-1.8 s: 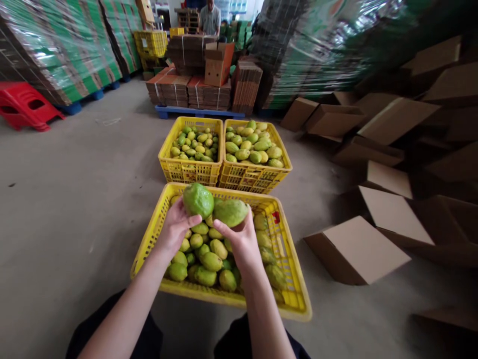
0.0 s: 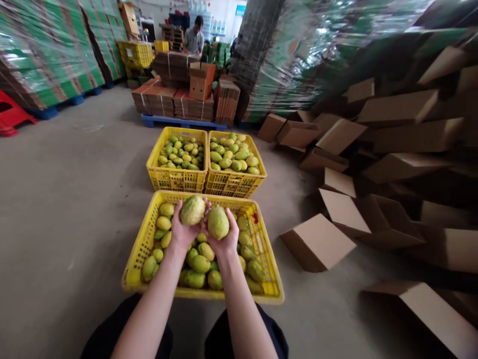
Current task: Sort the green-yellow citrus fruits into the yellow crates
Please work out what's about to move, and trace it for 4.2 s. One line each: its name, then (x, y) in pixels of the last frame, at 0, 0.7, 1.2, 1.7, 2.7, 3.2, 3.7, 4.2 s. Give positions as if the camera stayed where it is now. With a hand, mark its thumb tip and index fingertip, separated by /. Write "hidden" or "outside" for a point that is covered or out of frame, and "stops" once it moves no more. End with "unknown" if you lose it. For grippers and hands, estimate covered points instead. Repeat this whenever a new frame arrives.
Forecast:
large green-yellow citrus fruit: (193, 209) (178, 216) (177, 218) (171, 215) (219, 246) (241, 145) (235, 154) (235, 154)
oval yellow-green citrus fruit: (218, 221) (207, 222) (199, 227) hidden hidden hidden hidden hidden
left hand: (182, 197)/(197, 199) (173, 203)/(176, 207) (168, 208)/(170, 208) (161, 210)/(161, 203) (218, 231)/(221, 236) (245, 148)/(239, 143) (240, 171)/(239, 164) (185, 245)/(185, 240)
right hand: (224, 206)/(212, 209) (213, 211)/(207, 205) (202, 214)/(198, 214) unknown

